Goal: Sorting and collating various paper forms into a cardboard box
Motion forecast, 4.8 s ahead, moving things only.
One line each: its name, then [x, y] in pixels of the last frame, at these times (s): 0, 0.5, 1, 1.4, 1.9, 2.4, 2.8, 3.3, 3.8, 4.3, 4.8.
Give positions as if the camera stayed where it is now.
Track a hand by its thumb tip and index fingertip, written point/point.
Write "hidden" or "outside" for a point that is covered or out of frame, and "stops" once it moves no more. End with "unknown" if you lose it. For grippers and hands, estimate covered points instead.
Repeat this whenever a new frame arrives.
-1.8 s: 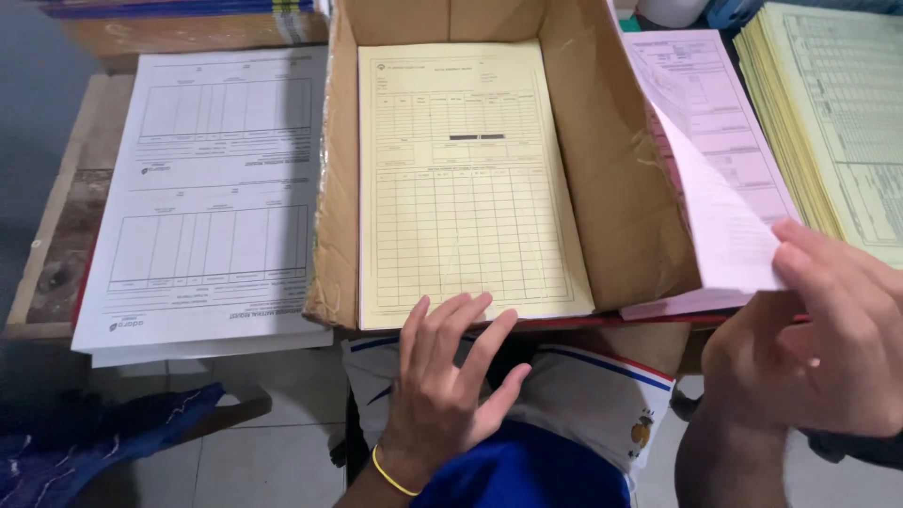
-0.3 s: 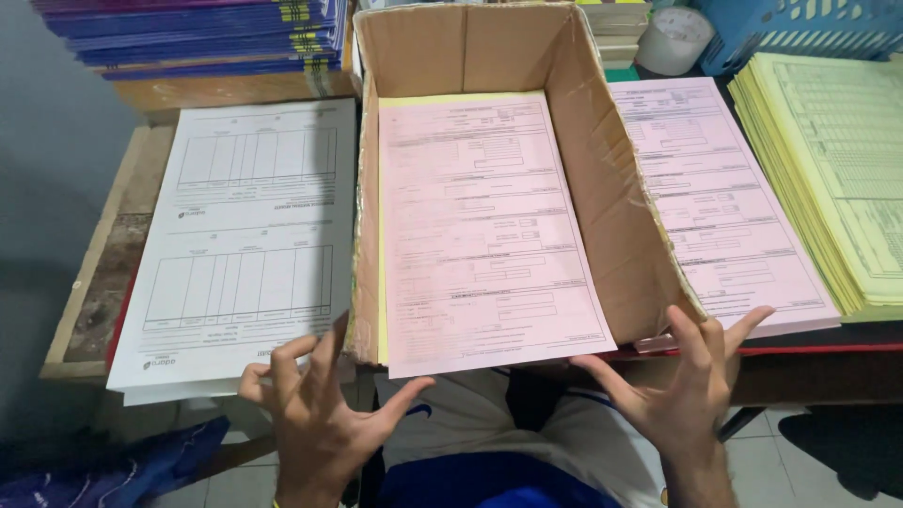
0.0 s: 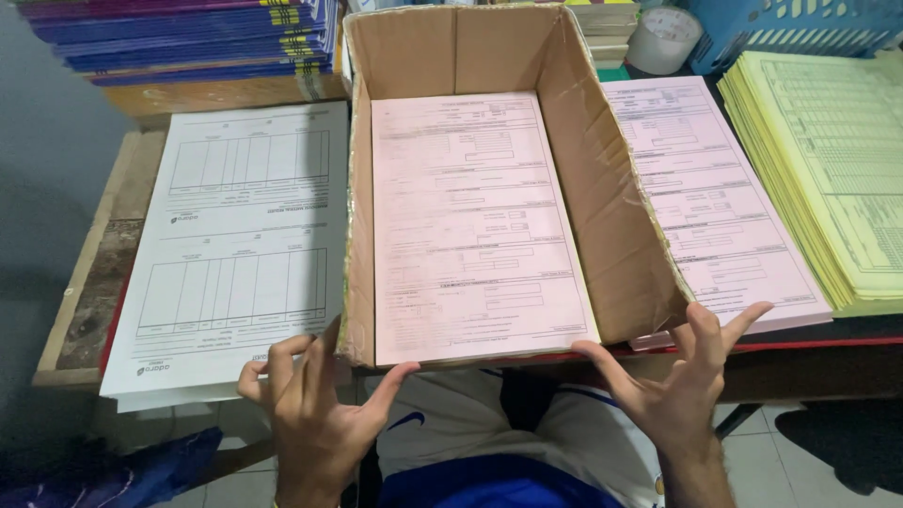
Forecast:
white material request form: [243, 236] [243, 236] [242, 240] [243, 338] [351, 375] [494, 361] [482, 282] [480, 270] [466, 214] [472, 207] [478, 215]
left hand: [415, 370]/[333, 330] [335, 380]/[289, 344] [270, 349]/[241, 330] [278, 459]/[199, 447] outside/[494, 444] [527, 488]/[519, 431] outside/[553, 414] [473, 408]/[523, 368] [466, 364]/[486, 341] [422, 382]/[327, 317] [418, 376]/[306, 336]
right hand: [584, 359]/[695, 311] [583, 357]/[691, 306] [590, 351]/[685, 302] [541, 501]/[542, 416] [526, 456]/[505, 379] [548, 287]/[550, 299] [509, 152]/[526, 150] [528, 219]/[493, 138] [573, 379]/[576, 301] [571, 344]/[581, 300] [872, 299]/[899, 237]

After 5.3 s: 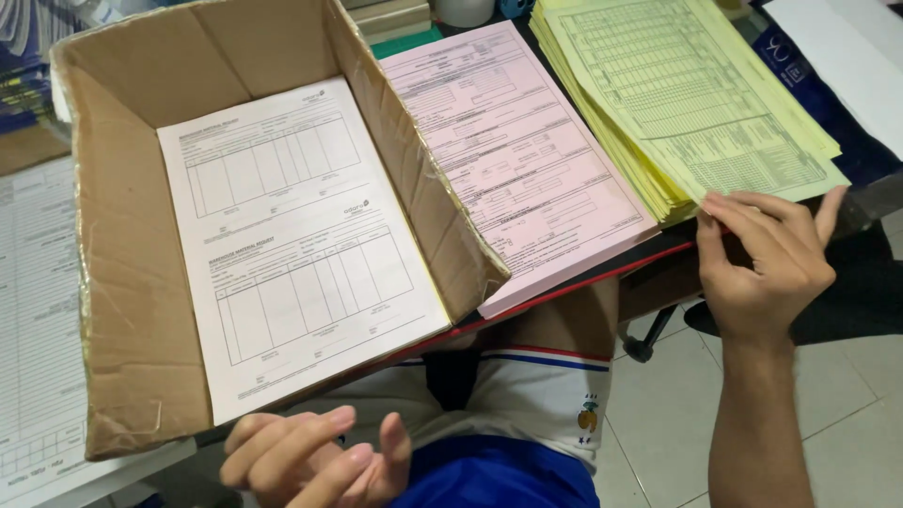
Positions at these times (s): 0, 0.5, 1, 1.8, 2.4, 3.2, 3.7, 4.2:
pale yellow checklist form: [677, 92] [734, 124] [510, 212] [175, 372] [243, 274] [271, 230] stops
pink paper form: [508, 155] [508, 155] [508, 155] [508, 155] [508, 155] [503, 154] [491, 175] [495, 227]
left hand: [390, 421]/[356, 459] [484, 368]/[484, 374] [554, 285]/[555, 301] [137, 490]/[154, 458] [369, 421]/[310, 356] [385, 381]/[321, 327] [440, 372]/[408, 322] [466, 280]/[474, 300]
right hand: [702, 202]/[698, 212] [734, 218]/[726, 235] [618, 303]/[615, 304] [389, 390]/[367, 363] [424, 373]/[427, 359] [541, 286]/[525, 283] [571, 234]/[580, 247] [568, 280]/[568, 280]

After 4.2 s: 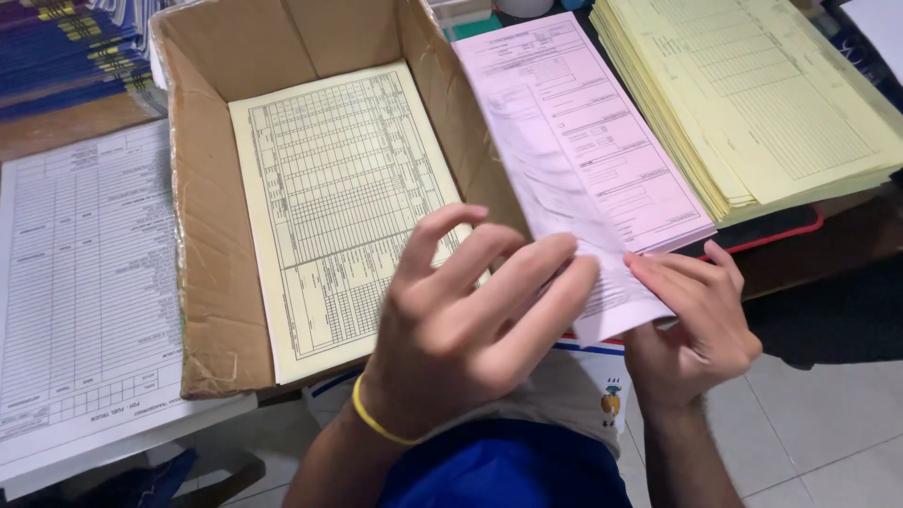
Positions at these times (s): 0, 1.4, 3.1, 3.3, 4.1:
pink paper form: [564, 212] [300, 226] [317, 210] stops
white checklist form: [88, 289] [88, 289] [95, 374] [168, 385] [372, 265]
left hand: [571, 252]/[571, 273] [296, 386]/[261, 395] outside outside/[256, 459] [443, 412]/[391, 331]
right hand: [633, 268]/[634, 268] [445, 324]/[447, 310] outside/[227, 446] outside/[263, 419] [329, 175]/[320, 135]

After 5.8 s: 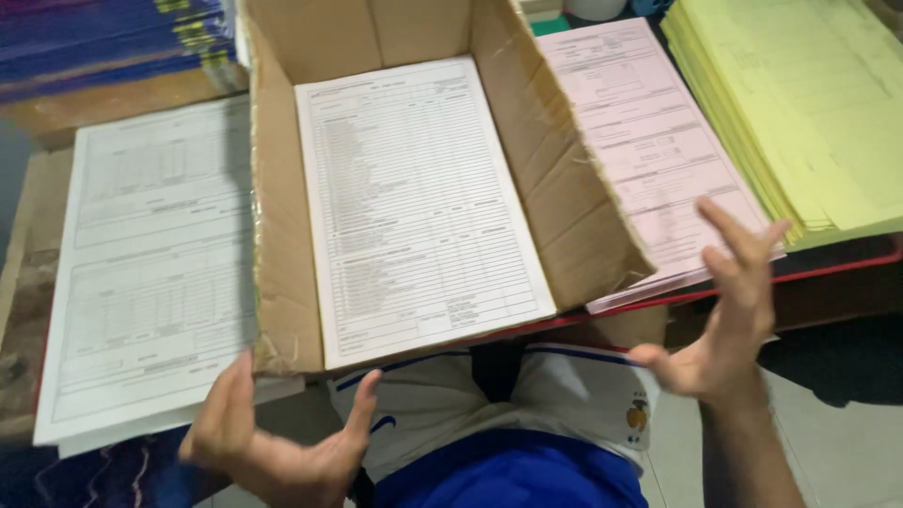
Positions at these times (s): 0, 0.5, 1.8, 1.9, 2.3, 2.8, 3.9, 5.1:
yellow lined form: [804, 99] outside [398, 266] [379, 273] [376, 222] [374, 194] [422, 180] [422, 180]
pink paper form: [646, 152] [646, 152] [646, 152] [646, 152] [646, 152] [646, 152] [654, 150] [595, 192]
right hand: [627, 350]/[702, 245] [871, 254]/[850, 230] [590, 359]/[529, 338] [556, 354]/[510, 332] [510, 335]/[511, 307] [515, 309]/[515, 295] [658, 297]/[648, 273] [729, 332]/[727, 314]

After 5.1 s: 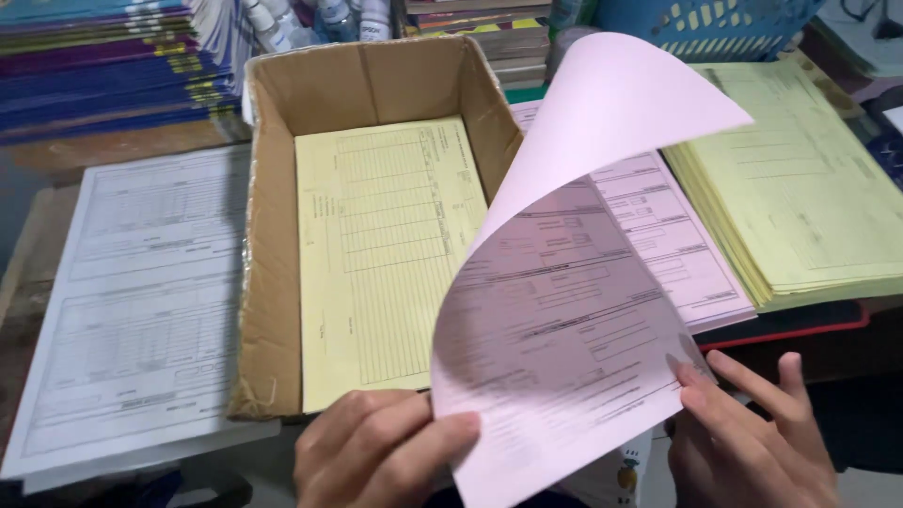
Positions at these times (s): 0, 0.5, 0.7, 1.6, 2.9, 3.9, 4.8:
pink paper form: [557, 268] [375, 323] [368, 284] [391, 251] [294, 307] [294, 307] hidden
white two-part form with round logos: [141, 296] [141, 296] [141, 296] [141, 296] [235, 441] [412, 311] [399, 246]
left hand: [457, 430]/[474, 414] [262, 461]/[294, 441] [324, 456]/[289, 426] [309, 450]/[211, 401] outside [453, 430]/[392, 325] [392, 408]/[356, 403]
right hand: [690, 405]/[685, 388] [525, 450]/[487, 432] [484, 432]/[477, 406] [507, 384]/[584, 346] [367, 487]/[364, 453] [434, 329]/[378, 233] [505, 401]/[418, 294]

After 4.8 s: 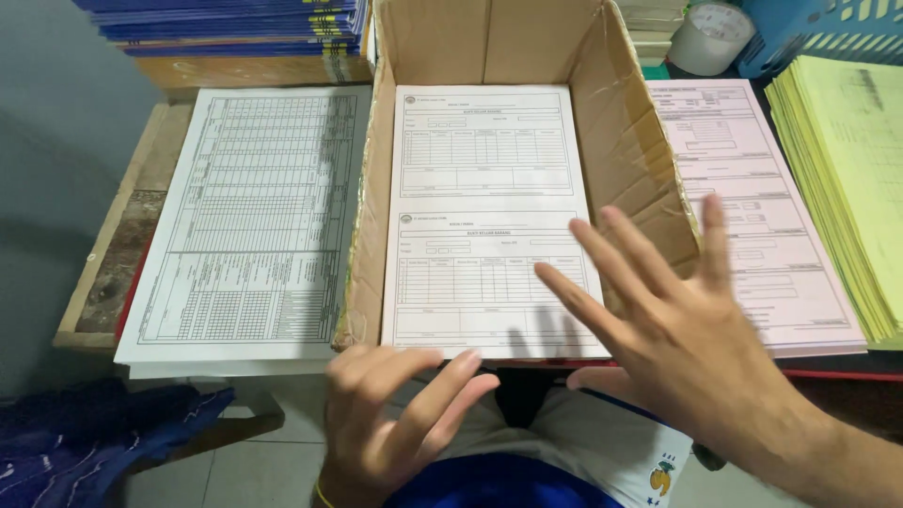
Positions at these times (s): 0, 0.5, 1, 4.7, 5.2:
yellow form with ink smudge: [861, 169] [861, 169] outside [498, 218] [498, 218]
left hand: [492, 372]/[470, 360] [427, 363]/[314, 321] [589, 431]/[524, 408] [317, 85]/[279, 7] [476, 358]/[433, 277]
right hand: [591, 388]/[536, 264] [788, 354]/[827, 238] outside [572, 360]/[570, 286] [595, 363]/[632, 285]

